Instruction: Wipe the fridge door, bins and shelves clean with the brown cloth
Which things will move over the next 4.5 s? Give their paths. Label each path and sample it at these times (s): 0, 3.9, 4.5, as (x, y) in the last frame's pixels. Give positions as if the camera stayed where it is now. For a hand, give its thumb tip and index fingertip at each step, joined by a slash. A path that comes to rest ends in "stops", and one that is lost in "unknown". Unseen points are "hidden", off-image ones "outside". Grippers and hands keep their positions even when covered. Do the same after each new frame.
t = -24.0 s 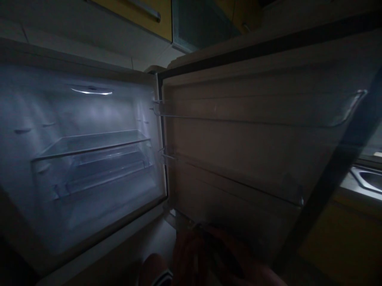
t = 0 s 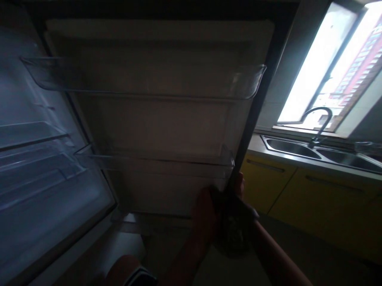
brown cloth: (230, 226) (170, 197) (144, 199)
fridge door with clear bins: (164, 127) (184, 121) (184, 121)
left hand: (221, 198)/(214, 187) (147, 229)/(152, 210) (152, 224)/(153, 208)
right hand: (239, 171)/(227, 175) (222, 180)/(225, 175) (140, 205)/(135, 205)

